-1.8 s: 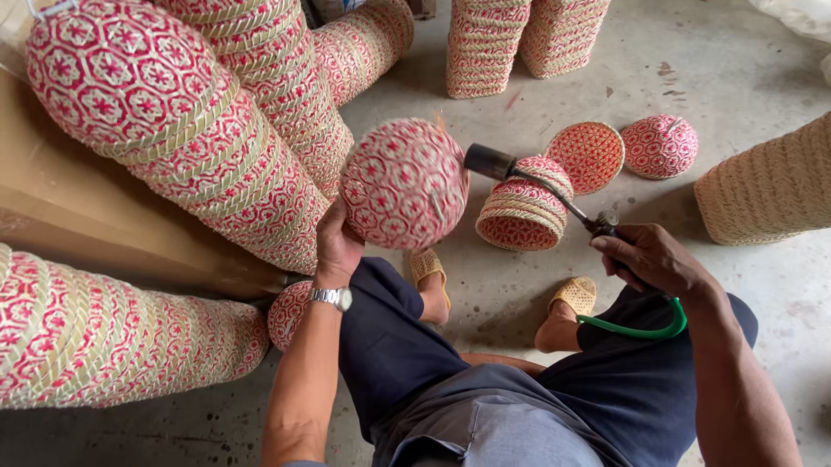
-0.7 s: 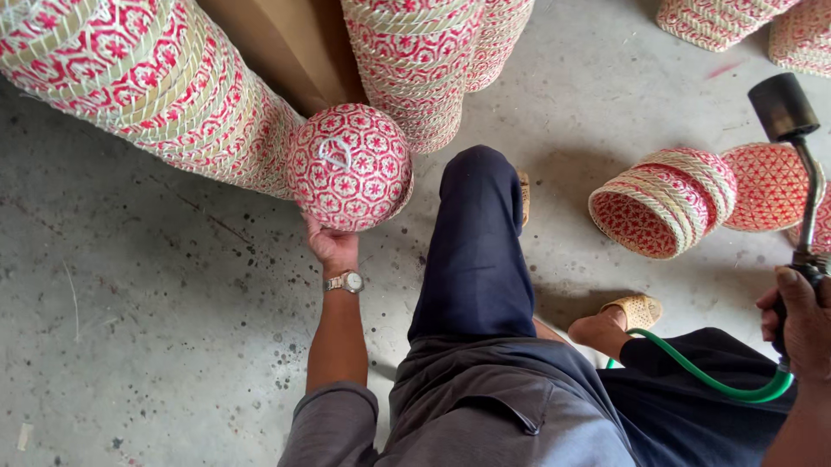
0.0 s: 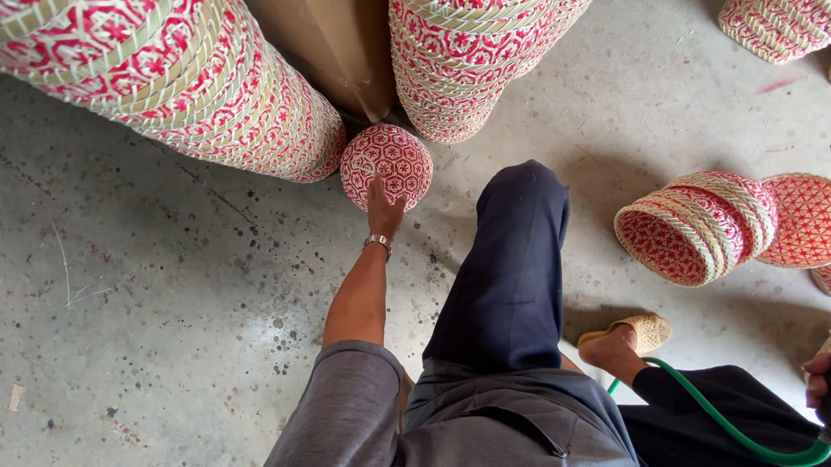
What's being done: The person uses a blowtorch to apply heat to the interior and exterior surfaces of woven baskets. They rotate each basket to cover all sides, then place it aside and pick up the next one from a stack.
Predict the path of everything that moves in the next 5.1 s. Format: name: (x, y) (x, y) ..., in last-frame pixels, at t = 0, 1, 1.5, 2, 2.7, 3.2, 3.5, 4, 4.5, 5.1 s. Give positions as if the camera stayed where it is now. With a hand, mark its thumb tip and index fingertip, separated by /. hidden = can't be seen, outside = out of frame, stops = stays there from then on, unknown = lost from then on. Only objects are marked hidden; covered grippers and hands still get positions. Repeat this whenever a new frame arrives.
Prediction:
gas blowtorch with green hose: (825, 396) outside outside outside outside outside (821, 236) (817, 251) outside outside
red patterned woven dome basket: (740, 211) (740, 211) (740, 211) (731, 204) outside stops
red patterned woven dome basket: (708, 226) (708, 226) (708, 226) (718, 220) outside outside stops
red patterned woven dome basket: (687, 232) (687, 232) (687, 232) (660, 232) (781, 246) (766, 267) (773, 283) (757, 288) (804, 349) (804, 349)
red patterned woven dome basket: (662, 245) (662, 245) (662, 245) (641, 240) (729, 256) (697, 270) (695, 285) (668, 293) (715, 215) (683, 186)
left hand: (407, 194)/(375, 172) (535, 156)/(526, 122) (669, 230)/(643, 241) (650, 218)/(648, 221) (754, 237)/(753, 234) (725, 257)/(725, 258) (729, 270)/(728, 270) (724, 283)/(707, 285) (705, 194)/(687, 175) (639, 100)/(612, 129)
right hand: (818, 341)/(791, 374) outside outside outside (781, 255)/(819, 263) (771, 285)/(797, 301) (739, 294)/(776, 295) (739, 305)/(775, 312) outside/(827, 419) outside

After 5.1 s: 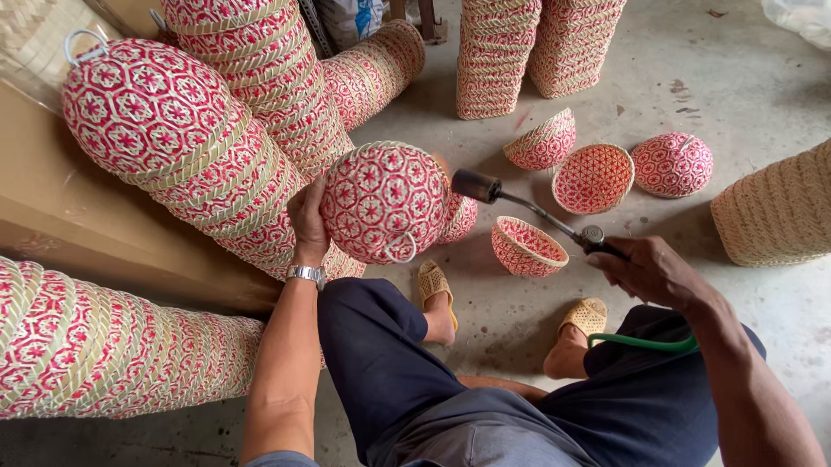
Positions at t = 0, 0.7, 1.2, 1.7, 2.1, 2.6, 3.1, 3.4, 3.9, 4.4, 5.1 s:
gas blowtorch with green hose: (543, 214) (527, 220) (508, 254) (528, 226) (534, 221) (531, 207) (509, 222) (508, 230) (513, 227) (515, 240) (514, 254)
red patterned woven dome basket: (386, 202) (380, 180) (377, 169) (373, 167) (384, 181) (397, 206) (427, 210) (433, 207) (416, 205) (405, 193) (395, 178)
left hand: (316, 182)/(325, 202) (309, 192)/(331, 174) (312, 196)/(330, 183) (295, 179)/(316, 169) (316, 175)/(325, 200) (360, 187)/(355, 208) (390, 207)/(402, 216) (399, 215)/(408, 213) (381, 214)/(389, 206) (363, 220)/(373, 207) (343, 211)/(354, 200)
right hand: (592, 258)/(605, 277) (577, 270)/(585, 278) (561, 294)/(574, 299) (578, 273)/(589, 293) (582, 270)/(596, 293) (581, 252)/(593, 273) (560, 263)/(572, 274) (560, 272)/(570, 276) (555, 273)/(561, 274) (560, 286)/(565, 281) (563, 290)/(572, 297)

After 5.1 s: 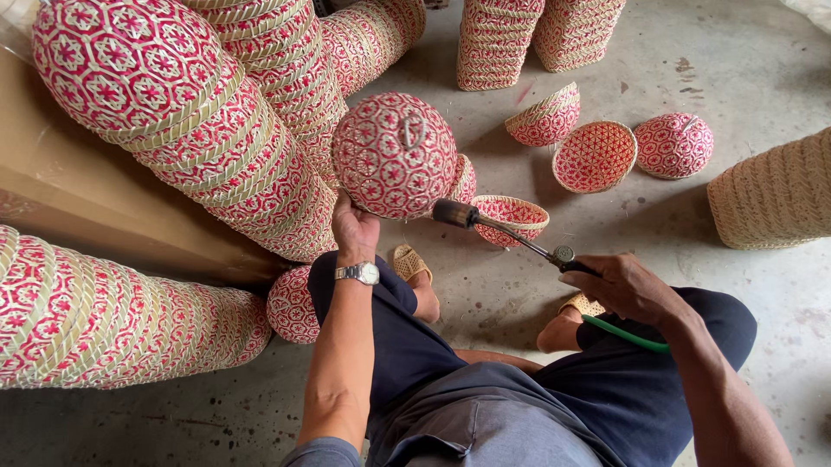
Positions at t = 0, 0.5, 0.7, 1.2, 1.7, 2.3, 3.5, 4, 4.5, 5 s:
gas blowtorch with green hose: (517, 237) (555, 197) (542, 202) (552, 196) (551, 184) (553, 147) (508, 214) (542, 198) (502, 192) (587, 136)
red patterned woven dome basket: (393, 156) (393, 165) (392, 161) (397, 162) (397, 156) (449, 184) (465, 204) (450, 199) (463, 193) (506, 221)
left hand: (338, 189)/(350, 178) (319, 173)/(331, 163) (325, 166)/(335, 160) (357, 179)/(363, 182) (408, 223)/(410, 218) (458, 262)/(463, 249) (428, 228)/(425, 218) (416, 228)/(407, 210) (435, 238)/(428, 223) (453, 255)/(455, 232)
right hand: (567, 275)/(574, 282) (604, 247)/(616, 276) (596, 253)/(610, 279) (597, 244)/(616, 272) (596, 235)/(606, 258) (541, 218)/(561, 220) (562, 263)/(561, 256) (575, 250)/(582, 252) (533, 249)/(545, 252) (570, 212)/(588, 216)

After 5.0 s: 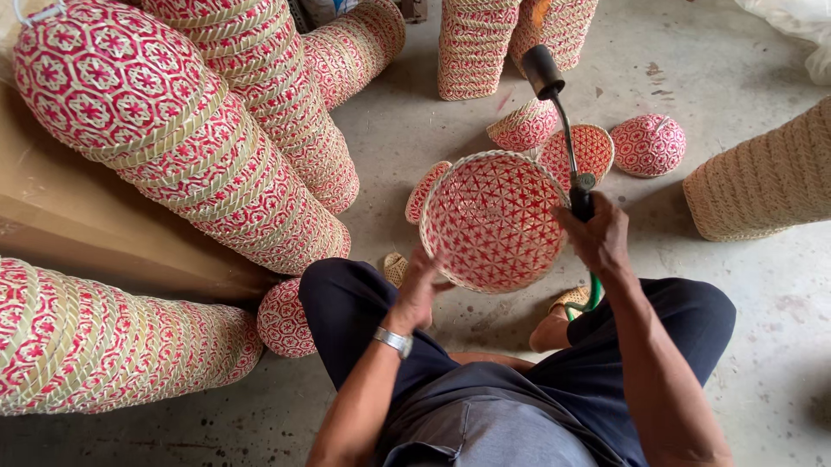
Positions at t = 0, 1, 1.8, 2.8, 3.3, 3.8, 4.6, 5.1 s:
gas blowtorch with green hose: (567, 136) (483, 207) (487, 220) (515, 191) (523, 192) (507, 221) (469, 219) (541, 218)
red patterned woven dome basket: (495, 221) (442, 179) (396, 154) (399, 170) (418, 186) (438, 185) (443, 185) (399, 196)
left hand: (444, 255)/(446, 233) (415, 233)/(412, 219) (390, 217)/(372, 199) (385, 225)/(370, 209) (386, 226)/(384, 213) (394, 216)/(396, 210) (393, 200)/(393, 198) (346, 166)/(351, 153)
right hand: (555, 209)/(573, 213) (515, 252)/(524, 253) (525, 266)/(529, 262) (548, 241)/(556, 266) (559, 236)/(570, 268) (539, 255)/(553, 269) (515, 259)/(521, 261) (601, 253)/(611, 290)

